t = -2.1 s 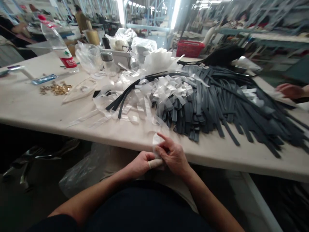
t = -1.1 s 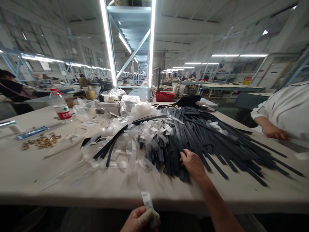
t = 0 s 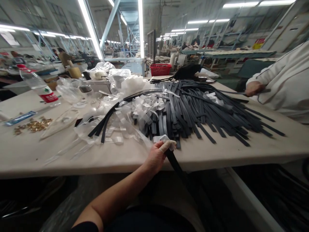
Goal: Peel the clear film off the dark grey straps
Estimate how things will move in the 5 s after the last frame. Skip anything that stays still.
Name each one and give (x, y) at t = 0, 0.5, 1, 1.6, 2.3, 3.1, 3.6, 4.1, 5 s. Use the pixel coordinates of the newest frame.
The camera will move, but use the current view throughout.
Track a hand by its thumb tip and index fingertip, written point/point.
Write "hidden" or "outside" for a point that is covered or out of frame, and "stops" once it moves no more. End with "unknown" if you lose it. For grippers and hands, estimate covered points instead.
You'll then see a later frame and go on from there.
clear plastic film sleeve: (151, 140) (158, 149) (142, 151) (145, 154) (153, 155) (153, 145) (156, 145) (131, 151) (132, 180)
dark grey strap: (178, 169) (175, 165) (173, 163) (171, 188) (181, 197) (179, 195) (179, 195) (143, 176) (128, 176)
dark grey strap: (182, 173) (181, 166) (181, 161) (177, 186) (197, 201) (212, 229) (204, 227) (154, 189) (141, 172)
left hand: (171, 140)/(173, 142) (175, 159)/(179, 162) (156, 159)/(158, 161) (157, 162)/(159, 165) (174, 181)/(175, 181) (191, 214)/(190, 206) (173, 175)/(176, 172) (144, 171)/(147, 171) (126, 173)/(132, 171)

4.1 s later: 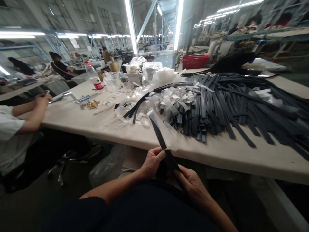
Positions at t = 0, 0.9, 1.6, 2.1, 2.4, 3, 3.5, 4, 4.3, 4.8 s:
clear plastic film sleeve: (158, 132) (156, 155) (159, 154) (160, 154) (160, 156) (161, 155) (162, 155) (161, 152) (161, 147) (161, 151)
dark grey strap: (167, 153) (153, 151) (156, 150) (158, 150) (156, 148) (159, 151) (159, 151) (160, 150) (161, 146) (158, 147)
dark grey strap: (175, 166) (164, 152) (167, 154) (164, 150) (165, 151) (167, 153) (168, 154) (166, 147) (166, 146) (164, 153)
left hand: (168, 149)/(170, 152) (153, 147)/(156, 148) (152, 141)/(155, 142) (156, 144)/(158, 148) (158, 146)/(161, 149) (154, 141)/(158, 142) (158, 144)/(162, 147) (154, 137)/(158, 139) (158, 136)/(160, 137) (152, 131)/(152, 132)
right hand: (175, 169)/(171, 176) (160, 158)/(159, 164) (161, 158)/(163, 166) (161, 155)/(161, 163) (161, 155)/(162, 163) (163, 156)/(164, 165) (164, 156)/(164, 164) (163, 153)/(160, 158) (162, 149)/(162, 158) (161, 156)/(161, 163)

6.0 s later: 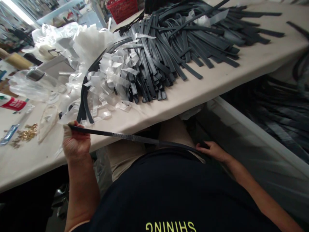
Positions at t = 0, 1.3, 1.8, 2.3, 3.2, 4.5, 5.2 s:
clear plastic film sleeve: (133, 138) (264, 119) hidden hidden hidden hidden hidden
dark grey strap: (138, 139) (281, 124) hidden hidden hidden hidden hidden
dark grey strap: (204, 146) hidden hidden (176, 126) (170, 117) (158, 119) (159, 129)
clear plastic film sleeve: hidden hidden hidden hidden (142, 120) (131, 116) (139, 117)
left hand: (62, 125)/(71, 124) (160, 68)/(159, 73) (245, 104)/(241, 93) (179, 126)/(182, 128) (138, 120)/(140, 119) (137, 114)/(139, 119) (149, 120)/(152, 121)

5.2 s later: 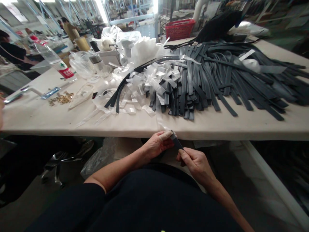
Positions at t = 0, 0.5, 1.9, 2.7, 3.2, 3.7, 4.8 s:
dark grey strap: (178, 145) (174, 145) (174, 152) (175, 148) (174, 148) (172, 145) (164, 136)
clear plastic film sleeve: (163, 126) (163, 123) (159, 124) (163, 125) (160, 127) (168, 141) (170, 143)
left hand: (173, 132)/(173, 135) (176, 145)/(177, 147) (186, 176)/(189, 168) (190, 180)/(194, 173) (186, 162)/(188, 161) (162, 128)/(166, 128) (163, 130)/(167, 132)
right hand: (178, 149)/(179, 162) (181, 162)/(179, 170) unknown

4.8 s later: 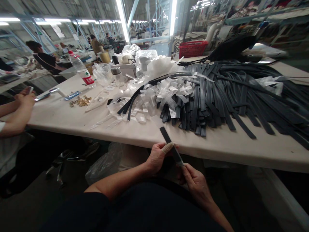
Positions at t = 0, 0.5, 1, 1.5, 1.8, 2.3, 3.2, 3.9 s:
dark grey strap: (174, 150) (176, 152) (176, 151) (175, 151) (193, 160) (196, 159) (162, 149) (175, 142)
clear plastic film sleeve: (179, 159) (180, 159) (179, 157) (180, 158) (204, 179) (213, 186) (170, 156) (191, 153)
left hand: (174, 145)/(177, 147) (177, 147)/(180, 147) (176, 146)/(180, 148) (179, 149)/(182, 150) (197, 158)/(193, 158) (206, 173)/(205, 172) (148, 129)/(148, 129) unknown
right hand: (181, 167)/(177, 167) (179, 164)/(177, 170) (180, 163)/(179, 171) (184, 160)/(181, 166) (185, 149)/(180, 149) (187, 141)/(181, 145) (210, 186)/(202, 181) outside

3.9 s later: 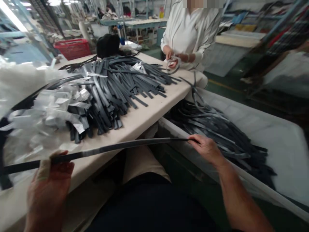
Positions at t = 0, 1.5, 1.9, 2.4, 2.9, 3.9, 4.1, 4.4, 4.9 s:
dark grey strap: hidden (106, 113) (104, 111) (94, 130) (141, 130) (87, 144) (56, 155) (56, 150) (82, 136)
clear plastic film sleeve: hidden hidden hidden hidden hidden (40, 158) (39, 164) (43, 165) (53, 164)
right hand: (189, 142)/(187, 141) (107, 118)/(110, 113) (103, 114)/(112, 119) unknown

